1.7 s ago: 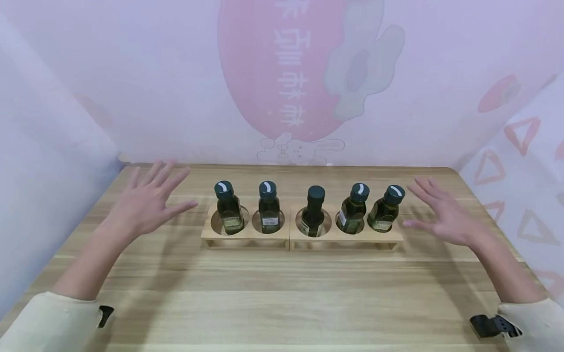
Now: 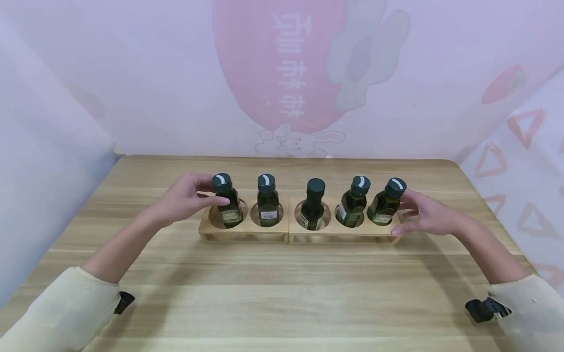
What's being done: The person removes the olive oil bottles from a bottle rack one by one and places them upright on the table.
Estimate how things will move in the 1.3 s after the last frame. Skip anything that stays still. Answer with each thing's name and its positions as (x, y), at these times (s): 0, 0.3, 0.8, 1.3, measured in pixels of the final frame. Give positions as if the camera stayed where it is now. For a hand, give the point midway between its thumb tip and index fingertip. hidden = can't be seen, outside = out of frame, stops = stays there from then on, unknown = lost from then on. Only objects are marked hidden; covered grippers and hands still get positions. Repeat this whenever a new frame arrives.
small green olive oil bottle: (227, 200) (228, 200) (225, 193) (219, 184)
left hand: (222, 197) (223, 196) (219, 190) (212, 178)

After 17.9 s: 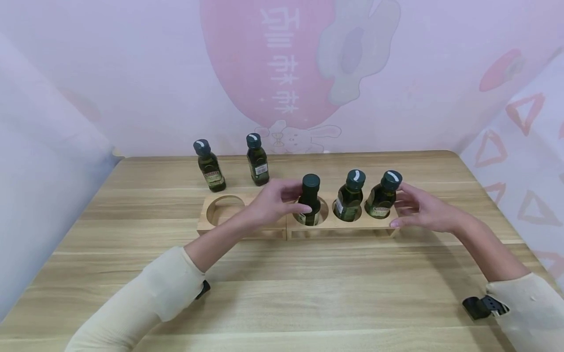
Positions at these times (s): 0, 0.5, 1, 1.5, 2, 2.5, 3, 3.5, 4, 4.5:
dark round bottle with plain cap: (309, 199) (309, 200) (310, 200) (310, 199) (310, 200) (310, 199) (310, 196) (310, 188) (309, 178) (309, 166)
left hand: (302, 198) (304, 199) (305, 198) (305, 198) (305, 197) (306, 196) (307, 190) (306, 182) (305, 172) (305, 159)

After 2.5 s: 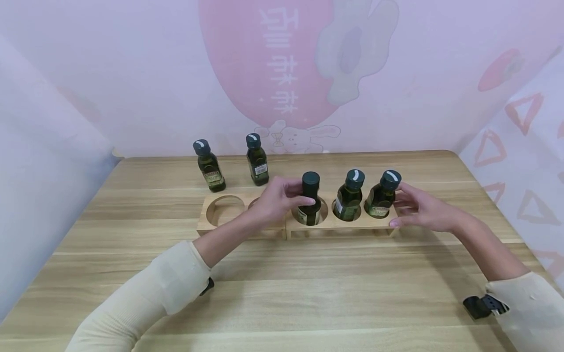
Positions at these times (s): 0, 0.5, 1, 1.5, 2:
dark round bottle with plain cap: (309, 198) (309, 195) (310, 188) (309, 178) (308, 166)
left hand: (306, 195) (306, 190) (305, 182) (304, 172) (305, 159)

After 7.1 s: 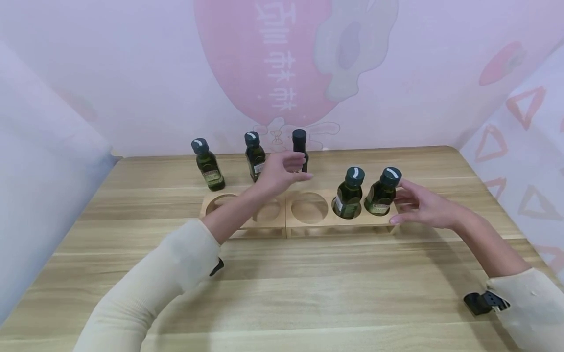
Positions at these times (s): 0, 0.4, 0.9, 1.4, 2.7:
left hand: (298, 165) (313, 174) (334, 182) (347, 186) (347, 187)

